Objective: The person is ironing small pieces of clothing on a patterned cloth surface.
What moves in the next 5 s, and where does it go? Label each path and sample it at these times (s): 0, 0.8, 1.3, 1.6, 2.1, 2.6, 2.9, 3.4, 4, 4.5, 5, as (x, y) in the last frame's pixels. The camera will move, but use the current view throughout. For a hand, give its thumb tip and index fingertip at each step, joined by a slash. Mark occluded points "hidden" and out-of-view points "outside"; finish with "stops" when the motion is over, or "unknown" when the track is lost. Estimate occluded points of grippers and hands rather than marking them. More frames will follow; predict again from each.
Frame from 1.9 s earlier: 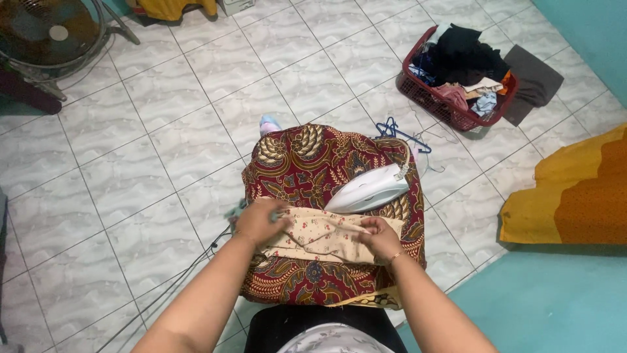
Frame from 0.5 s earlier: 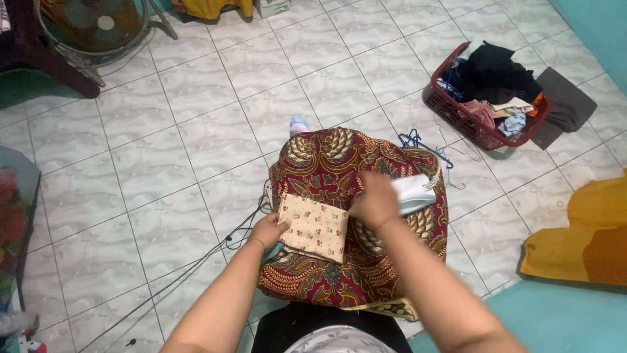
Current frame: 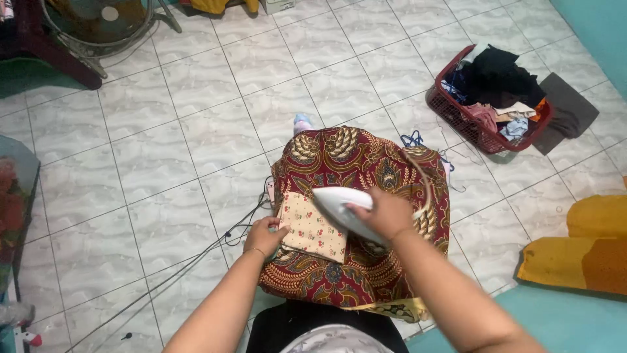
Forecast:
cream floral shirt: (312, 227) (307, 219) (317, 224) (316, 231) (307, 237) (311, 239) (305, 249) (299, 256) (297, 251) (293, 246) (314, 170)
white electric iron: (357, 213) (317, 243) (336, 251) (376, 220) (401, 217) (401, 217) (400, 217) (334, 235) (327, 241) (411, 226) (411, 226)
green T-shirt: (271, 254) (266, 255) hidden hidden hidden (262, 226) (267, 245) (275, 271) (283, 296) (283, 279) (263, 214)
left hand: (289, 229)/(278, 221) (273, 235)/(267, 224) (303, 218)/(283, 217) (300, 225)/(284, 218) (297, 247)/(296, 234) (287, 279)/(298, 279) (272, 281)/(267, 284) (291, 265)/(288, 264) (282, 264)/(280, 259) (282, 245)/(275, 220) (279, 163)/(284, 160)
right hand: (348, 206)/(367, 201) (314, 245)/(330, 233) (334, 259)/(349, 246) (369, 220)/(388, 219) (334, 240)/(339, 210) (348, 222)/(344, 213) (365, 208)/(375, 199) (320, 217)/(334, 212) (307, 237)/(321, 229) (338, 212)/(345, 193) (342, 156)/(341, 147)

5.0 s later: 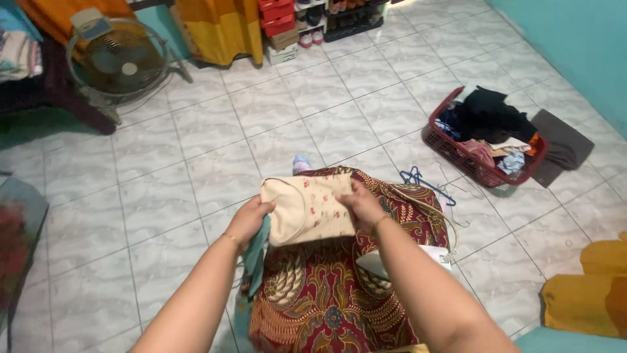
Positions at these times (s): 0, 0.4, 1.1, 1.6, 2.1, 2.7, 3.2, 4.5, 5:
cream floral shirt: (308, 209) (331, 209) stops
green T-shirt: (257, 255) (247, 212) outside outside (461, 346) (496, 305) outside (407, 320) (358, 305)
left hand: (273, 203)/(278, 200) (228, 192)/(223, 181) (238, 316)/(209, 296) outside/(335, 304) outside/(443, 347) outside/(463, 315) (527, 347)/(520, 316) (317, 288)/(305, 262) outside/(272, 343)
right hand: (334, 195)/(334, 186) (347, 213)/(361, 190) outside/(267, 327) (477, 264)/(435, 248) (504, 313)/(452, 301) (521, 301)/(475, 282) (582, 348)/(616, 304) (500, 286)/(490, 281) outside

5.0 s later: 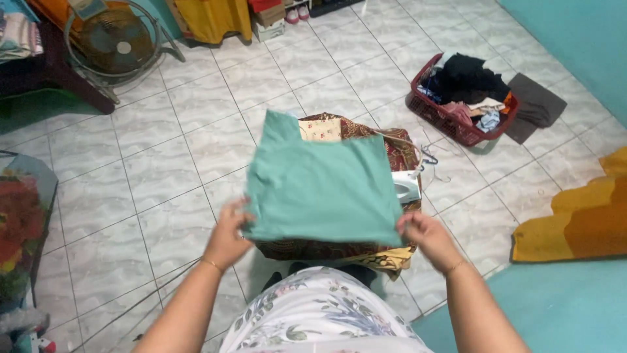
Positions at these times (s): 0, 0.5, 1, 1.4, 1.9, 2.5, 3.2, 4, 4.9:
white electric iron: (402, 186) (382, 191) (375, 195) (357, 228) (345, 218) (283, 200) (324, 212) (365, 199) (372, 160)
green T-shirt: (321, 190) (315, 225) (312, 219) (308, 216) stops
left hand: (255, 239)/(254, 222) (257, 253)/(251, 246) (271, 225)/(257, 216) (266, 222)/(252, 212) (257, 213)/(252, 218) (254, 210)/(257, 215) (257, 222)/(258, 231) (250, 219)/(250, 227) (267, 182)/(266, 176)
right hand: (404, 230)/(399, 227) (377, 209)/(384, 189) (371, 182)/(380, 174) (353, 215)/(366, 213) (338, 208)/(353, 203) (276, 192)/(291, 188) (316, 208)/(328, 200) (361, 195)/(376, 193) (364, 204)/(364, 198)

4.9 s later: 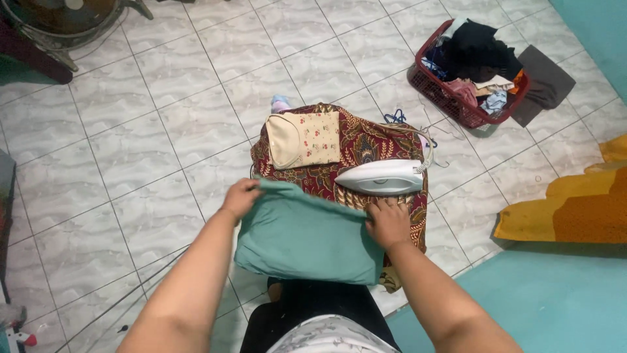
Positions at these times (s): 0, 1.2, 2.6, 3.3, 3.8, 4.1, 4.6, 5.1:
white electric iron: (382, 178) (382, 178) (308, 197) (364, 228) (305, 241) (351, 236) (357, 224) (356, 230)
green T-shirt: (308, 235) (321, 272) (337, 230) (330, 228) (336, 228) (329, 230) stops
left hand: (262, 192)/(261, 184) (216, 261)/(214, 265) (280, 241)/(277, 221) (267, 239)/(262, 241) (265, 247)/(259, 243) (269, 248)/(263, 247) (271, 247)/(270, 253) (278, 253)/(276, 260)
right hand: (372, 223)/(373, 215) (420, 255)/(417, 254) (305, 199)/(319, 188) (359, 229)/(373, 218) (301, 242)/(315, 231) (355, 240)/(362, 217) (398, 261)/(406, 265) (383, 229)/(391, 214)

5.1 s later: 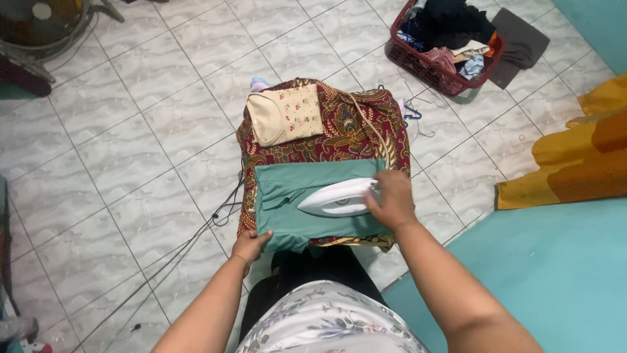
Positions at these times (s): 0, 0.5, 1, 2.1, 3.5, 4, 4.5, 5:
white electric iron: (343, 198) (319, 220) (389, 213) (360, 153) (305, 184) (363, 152) (373, 151) (373, 151)
green T-shirt: (318, 204) (323, 203) (321, 204) (320, 206) (320, 207) (324, 209) (327, 205) (327, 186)
left hand: (271, 231)/(270, 238) (265, 229)/(267, 240) (262, 230)/(251, 229) (268, 218)/(267, 211) (253, 215)/(238, 223) (278, 243)/(264, 246) (272, 244)/(272, 253) (258, 186)/(250, 186)
right hand: (367, 194)/(374, 178) (315, 217)/(331, 208) (389, 209)/(402, 198) (380, 186)/(380, 175) (299, 181)/(316, 174) (358, 148)/(372, 130) (388, 230)/(398, 236) (399, 173)/(402, 181)

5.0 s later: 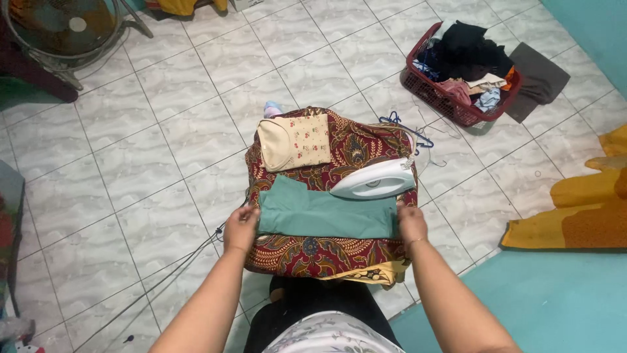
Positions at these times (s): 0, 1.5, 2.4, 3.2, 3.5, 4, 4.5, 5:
white electric iron: (376, 180) (347, 195) (353, 218) (337, 231) (361, 181) (373, 171) (373, 171) (364, 164)
green T-shirt: (327, 213) (322, 220) (325, 217) (329, 217) (324, 220) (324, 220) (321, 217) (289, 215)
left hand: (259, 211)/(251, 209) (258, 235)/(250, 226) (259, 236)/(253, 228) (278, 198)/(277, 195) (262, 225)/(276, 205) (270, 220)/(279, 211) (304, 258)/(302, 225) (270, 218)/(255, 191)
right hand: (401, 203)/(404, 211) (344, 195)/(351, 176) (347, 220)/(363, 210) (336, 238)/(352, 226) (354, 187)/(368, 177) (369, 214)/(394, 209) (368, 208)/(388, 192) (338, 174)/(344, 149)

